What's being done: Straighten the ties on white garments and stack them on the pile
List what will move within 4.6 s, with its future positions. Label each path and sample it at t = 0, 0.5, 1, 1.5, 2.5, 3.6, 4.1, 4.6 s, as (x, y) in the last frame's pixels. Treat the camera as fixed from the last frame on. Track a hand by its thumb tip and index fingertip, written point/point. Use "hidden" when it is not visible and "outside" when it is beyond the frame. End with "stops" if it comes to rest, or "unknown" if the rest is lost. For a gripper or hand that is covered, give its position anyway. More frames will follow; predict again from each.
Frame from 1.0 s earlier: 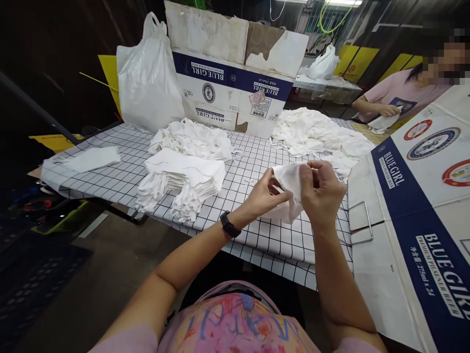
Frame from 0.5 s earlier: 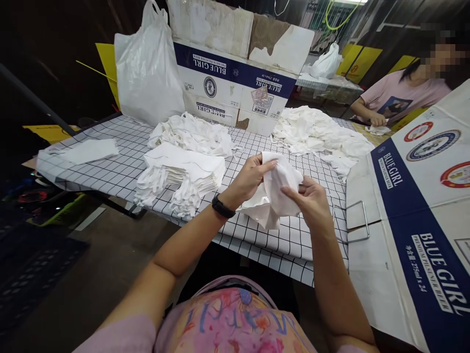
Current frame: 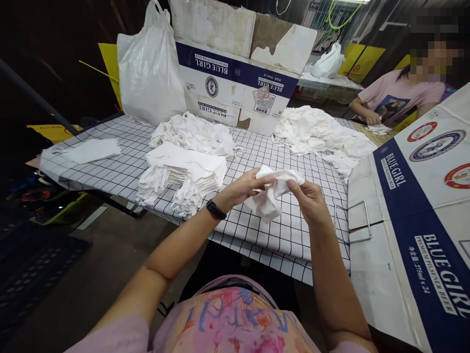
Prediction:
white garment with thin ties: (271, 192) (284, 188) (299, 185) (274, 221) (302, 219) (300, 179) (304, 157) (268, 178)
right hand: (288, 181)/(283, 189) (294, 168)/(295, 185) (349, 166)/(340, 171) (283, 234)/(283, 237) (327, 190)/(325, 206) (337, 107)/(339, 125) (344, 117)/(351, 136) (305, 131)/(288, 143)

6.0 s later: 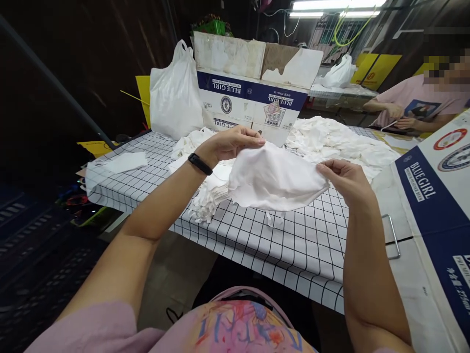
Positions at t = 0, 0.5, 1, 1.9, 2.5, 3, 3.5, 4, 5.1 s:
white garment with thin ties: (275, 177) (260, 180) (284, 194) (305, 196) (293, 181) (281, 163) (296, 152) (299, 152) (254, 161)
left hand: (271, 144)/(262, 147) (272, 135)/(267, 141) (271, 153)/(265, 165) (288, 180)/(271, 176) (241, 157)/(236, 156) (239, 139)/(234, 135) (234, 120)/(232, 113) (233, 118)/(233, 106) (233, 105)/(229, 100)
right hand: (316, 166)/(319, 168) (281, 176)/(280, 183) (296, 155)/(301, 166) (335, 155)/(336, 163) (344, 168)/(352, 169) (328, 161)/(333, 167) (355, 142)/(370, 124) (368, 142)/(376, 136) (294, 179)/(295, 177)

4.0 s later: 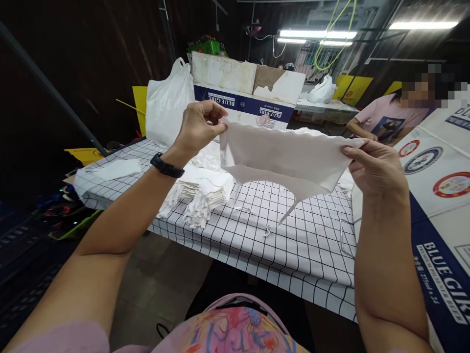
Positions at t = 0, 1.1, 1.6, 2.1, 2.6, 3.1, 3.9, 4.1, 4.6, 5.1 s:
white garment with thin ties: (285, 158) (246, 166) (276, 163) (298, 217) (274, 212) stops
left hand: (228, 128)/(228, 118) (227, 117)/(224, 113) (221, 122)/(219, 116) (230, 162)/(237, 153) (243, 190)/(248, 187) (268, 204)/(274, 201) (264, 211)/(265, 198) (261, 211)/(258, 195) (245, 197)/(247, 196) (250, 193)/(254, 191)
right hand: (339, 149)/(345, 145) (283, 182)/(284, 181) (327, 163)/(333, 164) unknown

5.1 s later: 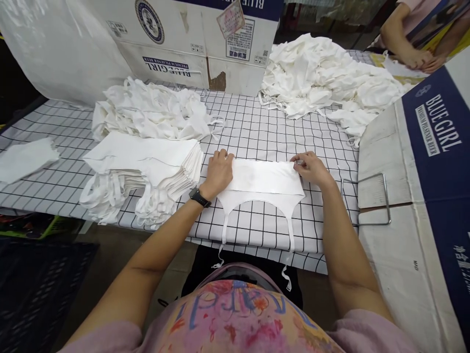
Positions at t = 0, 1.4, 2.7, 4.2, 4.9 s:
left hand: (226, 165)/(232, 160) (286, 164)/(288, 162) (292, 162)/(293, 153) (300, 159)/(295, 149) (297, 158)/(290, 153)
right hand: (294, 165)/(290, 162) (294, 161)/(295, 162) (297, 158)/(297, 159) stops

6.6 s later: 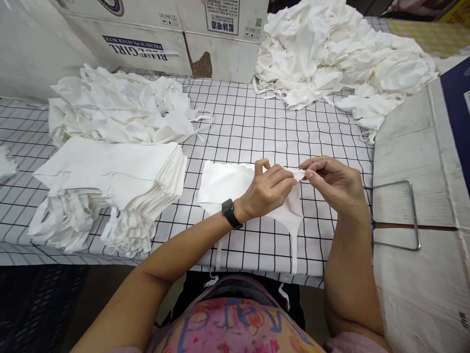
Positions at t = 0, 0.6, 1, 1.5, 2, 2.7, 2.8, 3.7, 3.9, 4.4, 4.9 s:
left hand: (292, 181)/(294, 188) (300, 188)/(288, 191) (294, 192)/(289, 199) (301, 183)/(289, 191) (294, 180)/(292, 189) (300, 190)/(290, 189) (293, 186)/(288, 189) (288, 176)/(293, 174) (286, 175)/(291, 172) (288, 175)/(292, 174) (282, 176)/(283, 175)
right hand: (304, 172)/(307, 176) (305, 172)/(309, 176) (305, 172)/(309, 174) (300, 174)/(304, 177) (299, 175)/(303, 178) (298, 175)/(301, 178) (298, 175)/(301, 178) (299, 170)/(296, 168) (297, 170)/(295, 168) (296, 170)/(294, 170) (292, 175)/(293, 186)

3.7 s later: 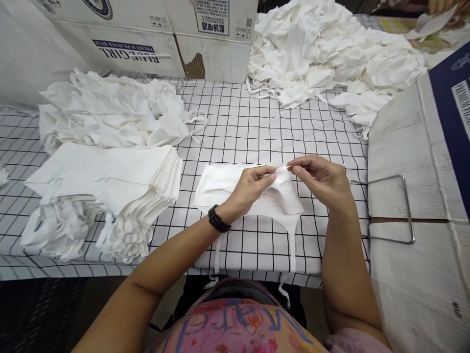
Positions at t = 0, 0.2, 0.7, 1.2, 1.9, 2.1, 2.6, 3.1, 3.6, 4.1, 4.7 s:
white garment with thin ties: (251, 191) (252, 191) (252, 192) (253, 194) (252, 196) (252, 201) (269, 271) outside outside outside outside
left hand: (283, 174)/(288, 173) (281, 174)/(286, 171) (282, 174)/(287, 173) (277, 175)/(278, 174) (282, 177)/(280, 178) (289, 192)/(281, 188) (299, 268)/(291, 240) outside/(313, 338) unknown
right hand: (294, 169)/(290, 167) (292, 169)/(290, 166) (291, 168)/(288, 169) (287, 174)/(289, 185) (289, 172)/(293, 184) (288, 173)/(293, 184) (312, 221)/(300, 232) outside outside unknown

